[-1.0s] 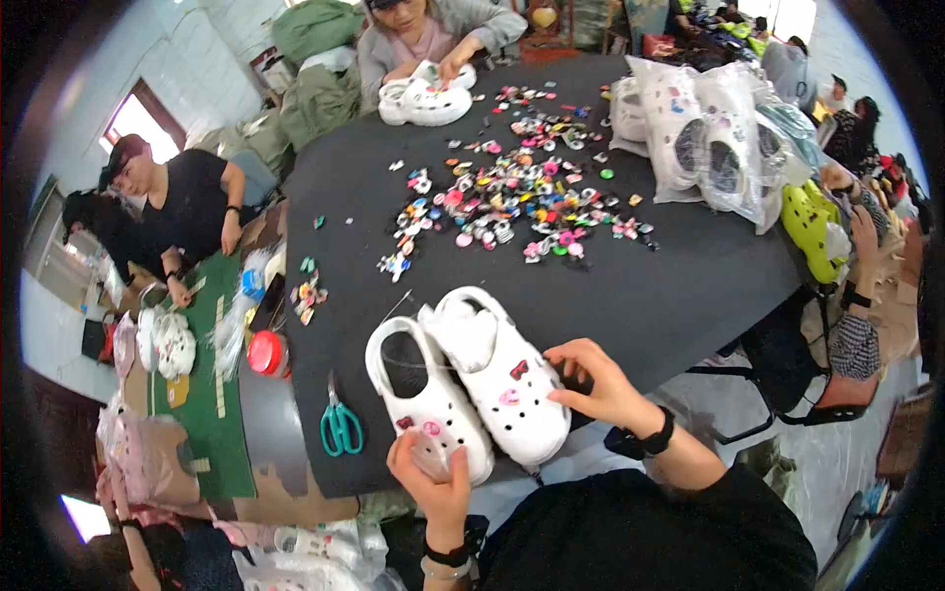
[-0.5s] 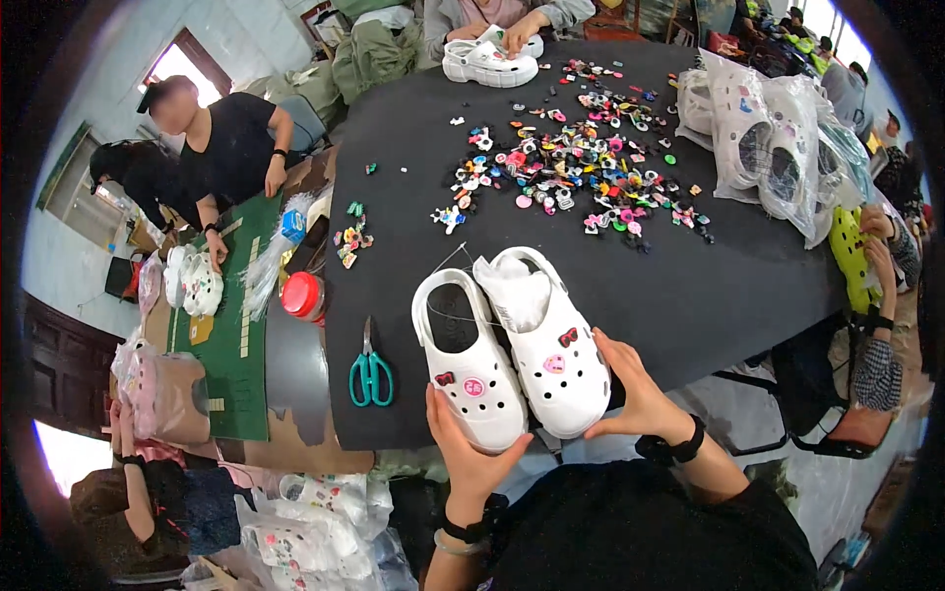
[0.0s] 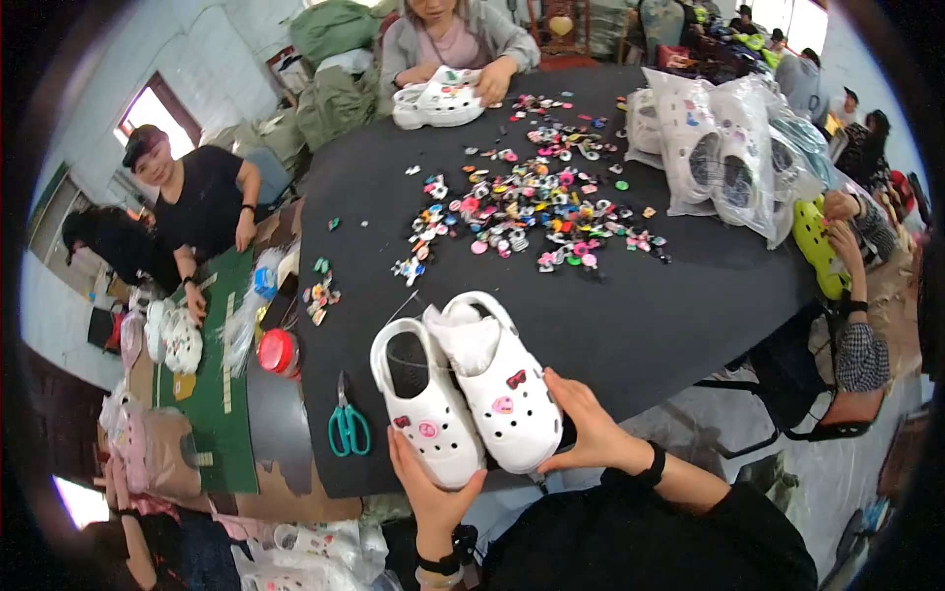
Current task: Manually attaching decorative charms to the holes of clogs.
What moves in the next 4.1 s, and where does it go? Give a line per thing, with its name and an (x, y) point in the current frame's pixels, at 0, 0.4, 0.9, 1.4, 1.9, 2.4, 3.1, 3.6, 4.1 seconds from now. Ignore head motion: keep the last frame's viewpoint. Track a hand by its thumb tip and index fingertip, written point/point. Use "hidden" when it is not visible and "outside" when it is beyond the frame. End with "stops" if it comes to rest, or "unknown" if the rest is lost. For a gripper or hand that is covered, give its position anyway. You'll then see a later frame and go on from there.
white clog with charms: (425, 402) (421, 402) (426, 408) (408, 415) (415, 443) (434, 402) (469, 328) (461, 336) (456, 340)
white clog with paper stuffing: (499, 383) (495, 381) (501, 379) (497, 394) (510, 429) (515, 439) (432, 400) (412, 403) (402, 399)
left hand: (482, 472)/(397, 432) (428, 448)/(373, 404) (464, 411)/(456, 382) (506, 449)/(477, 446) (511, 505)/(504, 498) (477, 479)/(471, 464) (413, 363)/(408, 361) (422, 432)/(424, 423) (465, 457)/(444, 451)
right hand: (542, 472)/(549, 376) (561, 423)/(548, 374) (570, 388)/(567, 378) (573, 385)/(570, 378) (570, 384)/(567, 378) (575, 376)/(566, 354) (526, 502)/(498, 440) (540, 396)/(522, 371) (494, 352)/(491, 346)

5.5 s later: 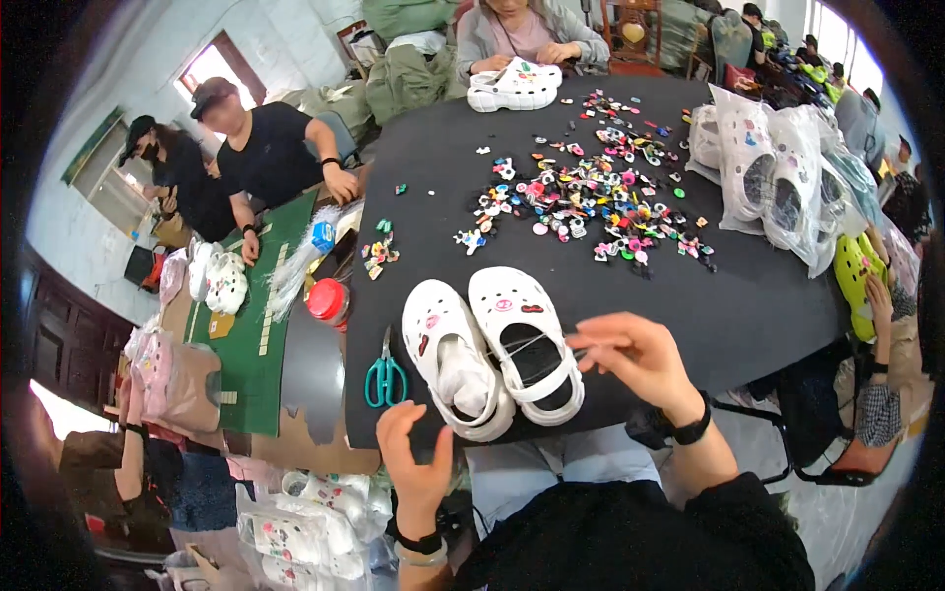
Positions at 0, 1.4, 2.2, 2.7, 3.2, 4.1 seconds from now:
white clog with charms: (524, 340) (524, 340) (524, 340) (524, 340) (540, 345) (543, 335)
teal-handled scissors: (385, 372) (452, 474) (609, 460) (622, 442) (660, 418) (610, 451)
left hand: (446, 430)/(423, 411) (477, 512)/(468, 477) (584, 493)/(585, 456) (530, 448)/(510, 435) (543, 313)/(528, 286) (405, 387)/(403, 376)
right hand: (594, 351)/(576, 328) (542, 491)/(526, 458) (586, 498)/(575, 437) (615, 499)/(574, 429) (631, 451)/(631, 385) (638, 462)/(564, 468)

